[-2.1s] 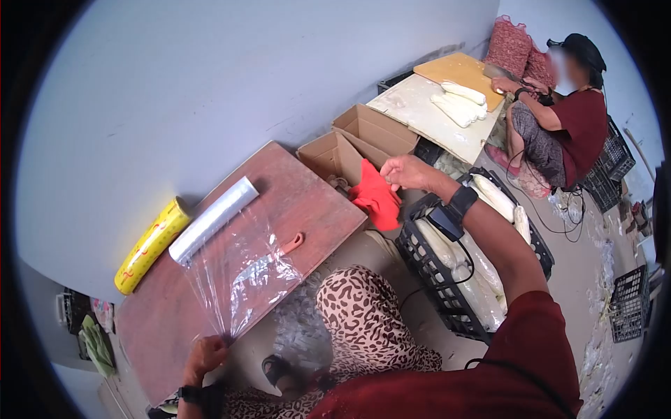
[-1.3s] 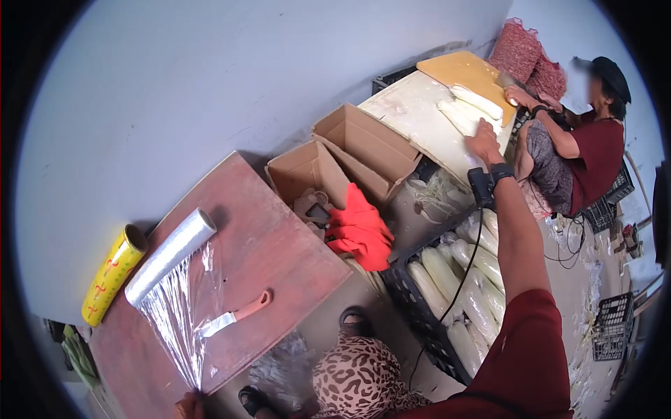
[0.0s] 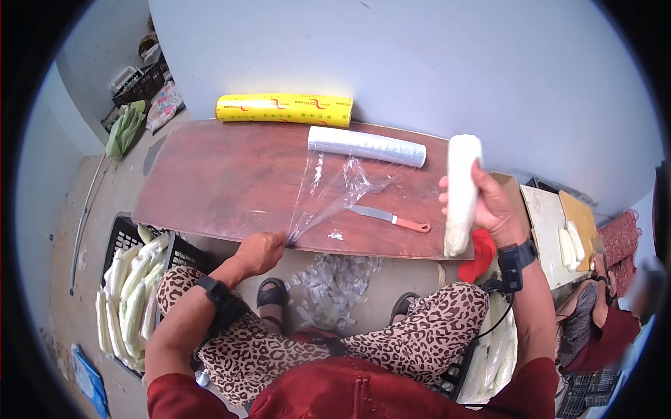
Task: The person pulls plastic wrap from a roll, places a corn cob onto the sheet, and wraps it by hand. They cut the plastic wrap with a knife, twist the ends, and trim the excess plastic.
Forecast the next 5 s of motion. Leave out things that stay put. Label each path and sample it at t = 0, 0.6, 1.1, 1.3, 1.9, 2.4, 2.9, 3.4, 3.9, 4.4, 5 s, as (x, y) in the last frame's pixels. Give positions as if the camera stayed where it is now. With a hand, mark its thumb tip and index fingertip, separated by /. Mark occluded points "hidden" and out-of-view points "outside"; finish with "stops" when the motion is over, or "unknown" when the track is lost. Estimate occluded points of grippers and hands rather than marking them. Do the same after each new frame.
pale husked corn cob: (461, 194) (353, 169) (361, 172) (366, 174) (352, 184) (382, 195) (408, 231) (402, 216) (367, 172) (365, 174) (376, 176)
right hand: (470, 164)/(448, 164) (341, 151)/(342, 148) (349, 158)/(349, 153) (355, 159)/(356, 153) (336, 183)/(339, 171) (371, 191)/(370, 185) (404, 244)/(397, 227) (394, 222)/(390, 199) (359, 153)/(356, 150) (355, 157)/(354, 155) (369, 159)/(367, 154)

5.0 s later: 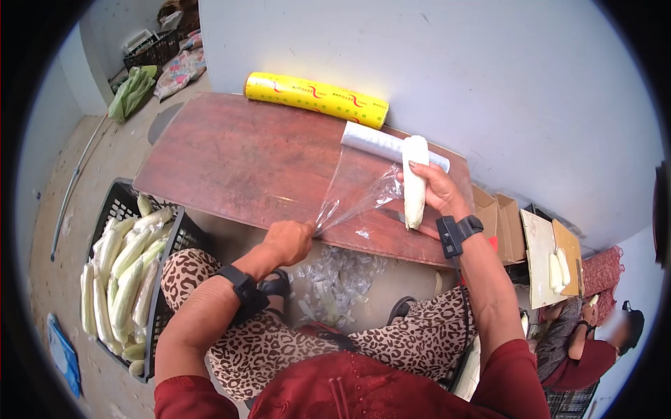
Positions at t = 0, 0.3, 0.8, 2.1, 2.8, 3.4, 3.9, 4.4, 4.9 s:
pale husked corn cob: (415, 182) (401, 185) (411, 188) (472, 206) (512, 166) (422, 288) (376, 301) (355, 310) (328, 246)
roll of clear plastic wrap: (396, 148) (396, 148) (396, 148) (396, 170) (408, 166) (403, 175) (395, 175) stops
left hand: (306, 238)/(304, 236) (306, 238)/(304, 235) (306, 238)/(305, 235) (318, 215)/(313, 220) (341, 61)/(345, 68) (283, 220)/(281, 225) (254, 244)/(252, 246) (260, 239)/(258, 237) (261, 242)/(260, 240)
right hand: (411, 165)/(405, 159) (394, 169)/(388, 165) (404, 179)/(399, 173) (472, 208)/(461, 186) (510, 164)/(503, 148) (425, 313)/(416, 280) (386, 314)/(375, 291) (367, 322)/(360, 307) (329, 269)/(329, 235)

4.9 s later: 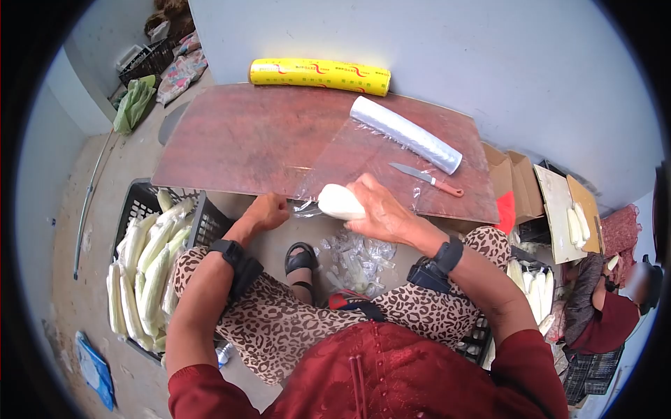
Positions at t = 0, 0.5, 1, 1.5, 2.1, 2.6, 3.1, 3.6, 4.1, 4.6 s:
pale husked corn cob: (348, 204) (361, 194) (368, 196) (370, 194) (371, 191) (373, 190) (374, 189) (372, 191) stops
left hand: (283, 214)/(282, 213) (282, 214)/(279, 216) (282, 214)/(280, 217) (290, 189)/(291, 193) (305, 158)/(311, 161) (323, 167)/(320, 147) (342, 188)/(345, 176) (342, 176)/(340, 173) (329, 158)/(327, 146) (349, 194)/(352, 174)
right hand: (352, 227)/(348, 193) (351, 209)/(350, 173) (361, 211)/(362, 182) (352, 219)/(363, 180) (360, 209)/(365, 177) (370, 196)/(366, 177) (370, 192)/(363, 178) (372, 186)/(362, 179) (369, 182)/(361, 178) (398, 180)/(404, 176)

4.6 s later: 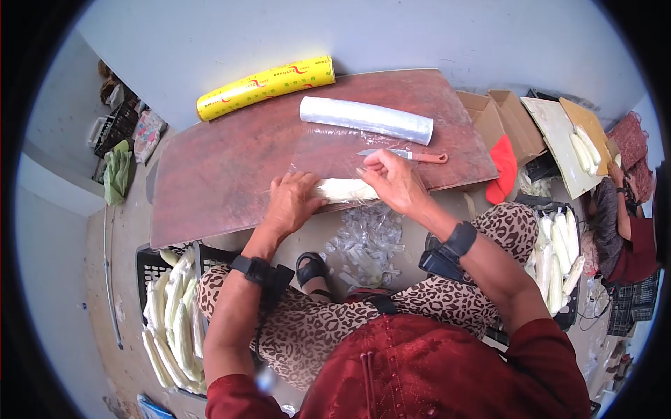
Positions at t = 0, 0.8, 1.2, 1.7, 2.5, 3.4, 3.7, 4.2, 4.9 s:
left hand: (321, 202)/(318, 181) (319, 204)/(318, 180) (318, 210)/(325, 182) (314, 212)/(326, 190) (315, 204)/(325, 188) (317, 200)/(327, 188) (316, 201)/(323, 186) (287, 203)/(288, 198) (263, 182)/(268, 174)
right hand: (360, 175)/(368, 167) (369, 237)/(366, 232) (404, 219)/(403, 217) (405, 184)/(400, 183) (376, 191)/(375, 176) (396, 170)/(397, 162) (350, 221)/(342, 192) (357, 215)/(345, 191) (358, 213)/(345, 191)

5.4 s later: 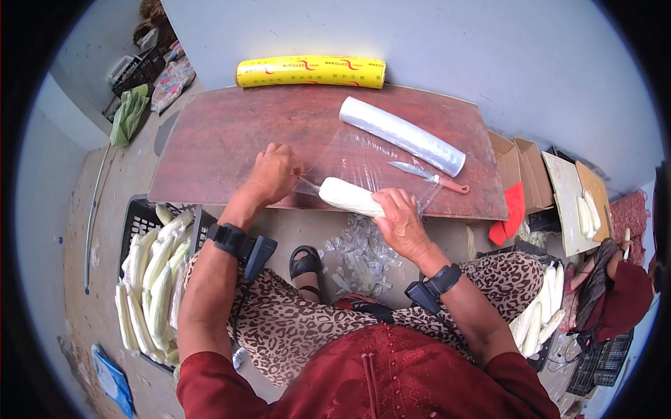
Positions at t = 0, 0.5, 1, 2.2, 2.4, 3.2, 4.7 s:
left hand: (290, 176)/(295, 177) (288, 167)/(289, 166) (297, 149)/(287, 147) (315, 167)/(308, 163) (314, 189)/(311, 180) (308, 174)/(307, 172) (302, 178)/(297, 180)

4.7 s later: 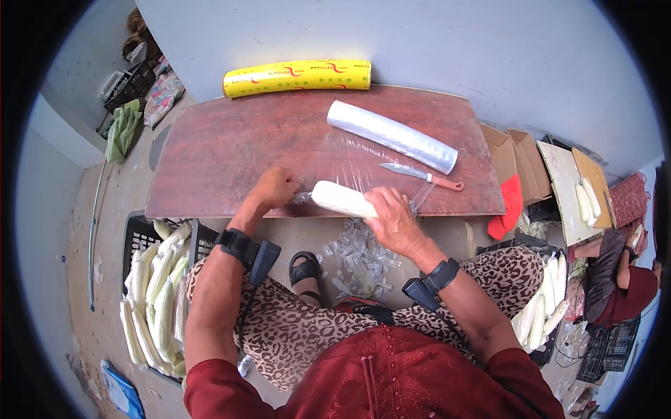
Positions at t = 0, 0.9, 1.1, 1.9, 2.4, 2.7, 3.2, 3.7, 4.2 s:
pale husked corn cob: (356, 202) (360, 192) stops
left hand: (293, 186)/(289, 188) (292, 186)/(290, 192) (289, 180)/(289, 188) (309, 174)/(306, 178) (302, 170)/(300, 177) (305, 169)/(299, 172) (287, 163)/(280, 161) (338, 200)/(344, 171) (329, 201)/(332, 166)
right hand: (371, 221)/(367, 197) (367, 207)/(362, 181) (366, 210)/(361, 184) (367, 208)/(361, 184) (367, 205)/(362, 186) (367, 205)/(361, 187) (366, 208)/(362, 182) (366, 205)/(367, 181) (371, 209)/(374, 184)

